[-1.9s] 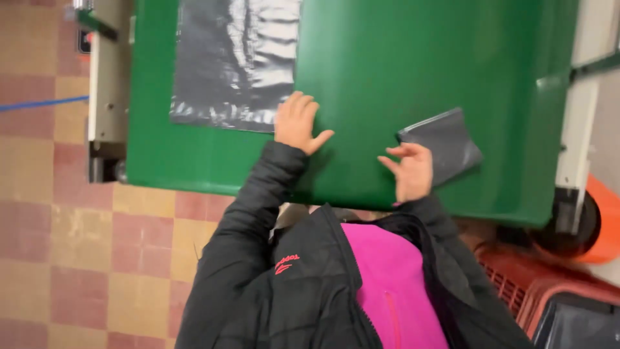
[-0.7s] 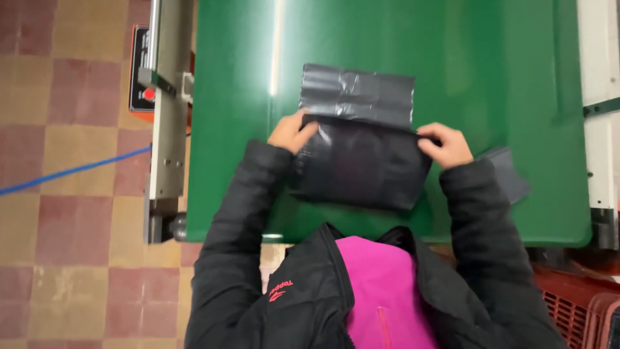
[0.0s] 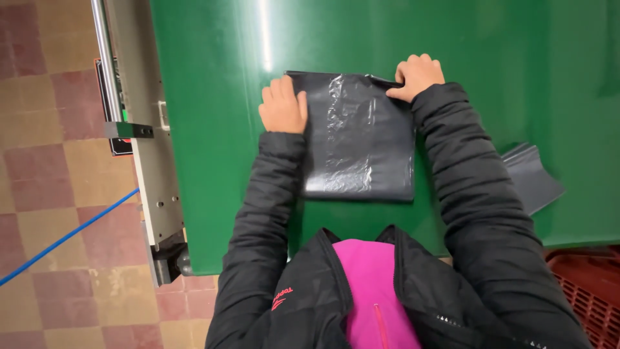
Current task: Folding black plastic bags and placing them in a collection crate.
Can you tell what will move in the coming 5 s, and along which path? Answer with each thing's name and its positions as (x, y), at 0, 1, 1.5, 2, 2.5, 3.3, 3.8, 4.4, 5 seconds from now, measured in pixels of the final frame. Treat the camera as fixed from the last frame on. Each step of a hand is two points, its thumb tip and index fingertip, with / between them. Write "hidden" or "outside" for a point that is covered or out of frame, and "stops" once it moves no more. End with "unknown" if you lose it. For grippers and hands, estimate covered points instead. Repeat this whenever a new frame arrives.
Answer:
black plastic bag: (531, 178) (531, 178) (531, 178) (531, 178) (547, 190) (558, 229) outside hidden hidden
black plastic bag: (354, 136) (339, 177) (368, 174) (396, 193) (547, 189) (565, 232) outside hidden hidden
left hand: (309, 96)/(295, 86) (292, 200)/(292, 192) (338, 156)/(342, 170) (386, 185)/(378, 175) (536, 165)/(524, 154) (535, 221)/(570, 217) (562, 288)/(588, 284) (450, 233)/(439, 236) (449, 257)/(429, 255)
right hand: (390, 93)/(403, 82) (369, 214)/(361, 199) (372, 205)/(369, 199) (402, 205)/(404, 194) (566, 199)/(599, 196) (574, 233)/(609, 214) outside outside (528, 203)/(551, 189)

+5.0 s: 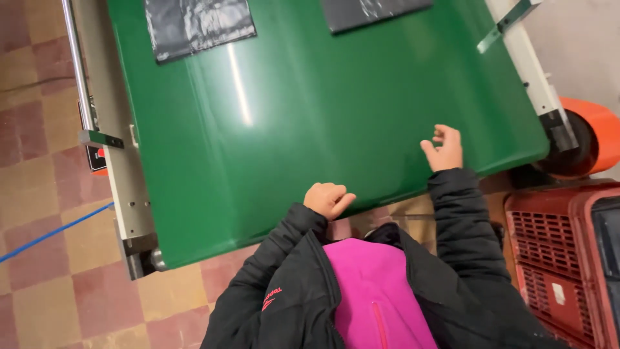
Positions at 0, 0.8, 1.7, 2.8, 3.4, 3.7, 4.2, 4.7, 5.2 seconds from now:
black plastic bag: (376, 12) (423, 82) (412, 117) (403, 96) (405, 114) (410, 110) (427, 127) (387, 131) (387, 131)
black plastic bag: (199, 21) (199, 21) (199, 21) (199, 21) (199, 21) (199, 21) (199, 21) (199, 21) (192, 134)
left hand: (353, 196)/(338, 201) (417, 205)/(424, 174) (365, 107)/(362, 110) (408, 77)/(407, 80) (349, 116)/(336, 101) (364, 139)/(366, 133) (404, 111)/(397, 123) (340, 164)/(320, 141) (244, 194)/(240, 187)
right hand: (423, 143)/(437, 126) (479, 142)/(511, 132) (499, 123)/(491, 103) (428, 55)/(430, 48) (435, 134)/(435, 132) (410, 144)/(403, 121) (438, 144)/(433, 136) (397, 162)/(400, 148) (254, 203)/(247, 171)

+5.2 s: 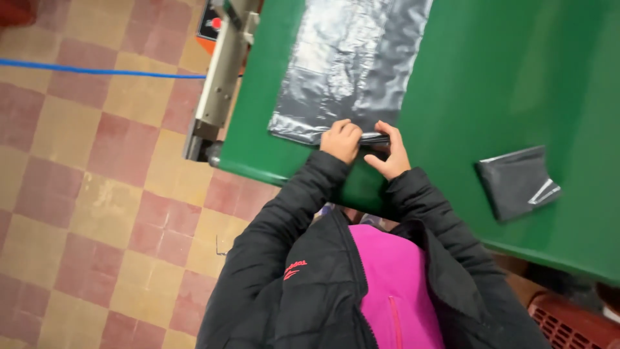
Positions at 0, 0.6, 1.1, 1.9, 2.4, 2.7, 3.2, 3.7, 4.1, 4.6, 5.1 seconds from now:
black plastic bag: (518, 182) (518, 182) (518, 182) (518, 182) (518, 182) (518, 182) (518, 182) (480, 152) (473, 151) (489, 167) outside
black plastic bag: (351, 58) (380, 111) (369, 99) (365, 99) (371, 103) (391, 120) (392, 128) (474, 154) (469, 151) (465, 159) outside
left hand: (355, 140)/(359, 131) (322, 111)/(323, 105) (342, 28)/(333, 24) (309, 46)/(341, 58) (331, 110)/(333, 102) (368, 145)/(366, 140) (394, 104)/(383, 98) (490, 128)/(486, 116) (490, 133)/(488, 118) (508, 172)/(523, 163) (516, 253)/(532, 246)
right hand: (370, 152)/(381, 121) (434, 142)/(437, 137) (420, 49)/(433, 33) (408, 98)/(408, 88) (400, 126)/(401, 114) (365, 150)/(364, 139) (399, 148)/(398, 151) (502, 163)/(521, 166) (500, 161)/(529, 160) (514, 180)/(563, 162) outside

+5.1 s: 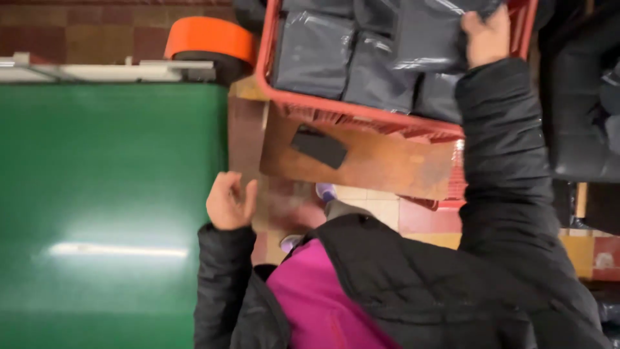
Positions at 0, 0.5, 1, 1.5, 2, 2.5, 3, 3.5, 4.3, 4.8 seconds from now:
black plastic bag: (441, 29) (484, 48) hidden hidden hidden hidden hidden hidden hidden hidden
black plastic bag: (441, 29) (485, 48) hidden hidden hidden hidden hidden hidden hidden hidden
black plastic bag: hidden hidden outside outside (27, 175) (50, 183) (49, 199) (99, 153) (117, 166) (128, 161)
left hand: (254, 180)/(238, 177) (270, 189)/(256, 181) (241, 198)/(228, 195) (230, 197)/(235, 204) (229, 190)/(215, 191) (219, 181)/(202, 181) (81, 206)/(80, 206) (69, 175)/(67, 181) (93, 217)/(113, 179) (162, 202)/(138, 199)
right hand: (466, 15)/outside (518, 44)/(542, 25) (470, 31)/(467, 0) (332, 62)/(328, 55) (223, 68)/(228, 34) (200, 75)/(193, 54) (122, 89)/(118, 86) (80, 103)/(55, 86) (134, 144)/(124, 147) (161, 142)/(153, 145)

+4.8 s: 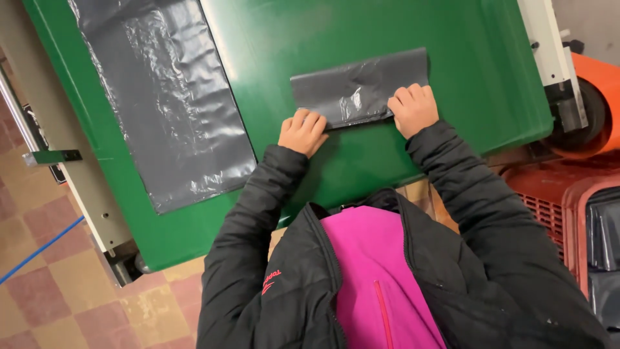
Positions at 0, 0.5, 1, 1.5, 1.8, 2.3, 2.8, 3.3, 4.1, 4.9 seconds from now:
black plastic bag: (360, 89) (390, 109) (390, 113) (364, 125) stops
black plastic bag: (163, 97) (163, 97) (163, 97) (115, 170) (102, 174) (159, 179) (204, 129) (182, 131) (175, 182) (257, 151)
left hand: (325, 135)/(323, 116) (365, 123)/(366, 122) (358, 111)/(344, 104) (223, 218)/(200, 198) (202, 206)/(193, 202) (160, 214)/(160, 208) (160, 100)/(157, 100) (178, 124)/(194, 118) (180, 195)/(177, 193) (251, 139)/(239, 136)
right hand: (395, 110)/(392, 106) (389, 149)/(383, 143) (414, 137)/(424, 134) (227, 193)/(224, 171) (210, 206)/(195, 195) (290, 174)/(287, 161) (225, 72)/(227, 52) (217, 86)/(213, 76) (237, 184)/(227, 178) (291, 154)/(285, 148)

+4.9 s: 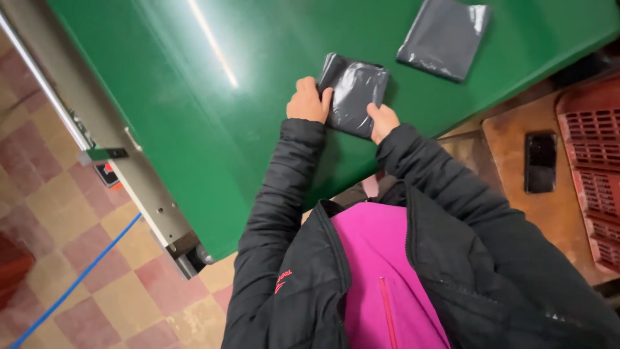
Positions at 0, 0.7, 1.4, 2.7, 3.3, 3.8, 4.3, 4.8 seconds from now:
black plastic bag: (445, 37) (456, 39) (494, 90) outside hidden hidden hidden hidden
black plastic bag: (352, 95) (451, 45) (465, 90) outside hidden hidden hidden hidden
black plastic bag: hidden hidden hidden outside outside (494, 37) (481, 67) (426, 76)
left hand: (333, 89)/(318, 89) (434, 25)/(416, 28) (488, 86)/(505, 71) (479, 150)/(460, 159) (469, 164)/(459, 152) (475, 162)/(483, 136) (457, 169)/(454, 165) (361, 56)/(357, 55)
right hand: (371, 104)/(361, 101) (486, 38)/(516, 18) (503, 92)/(539, 41) outside outside (557, 81)/(591, 71) (585, 90)/(588, 78) (499, 16)/(505, 4)

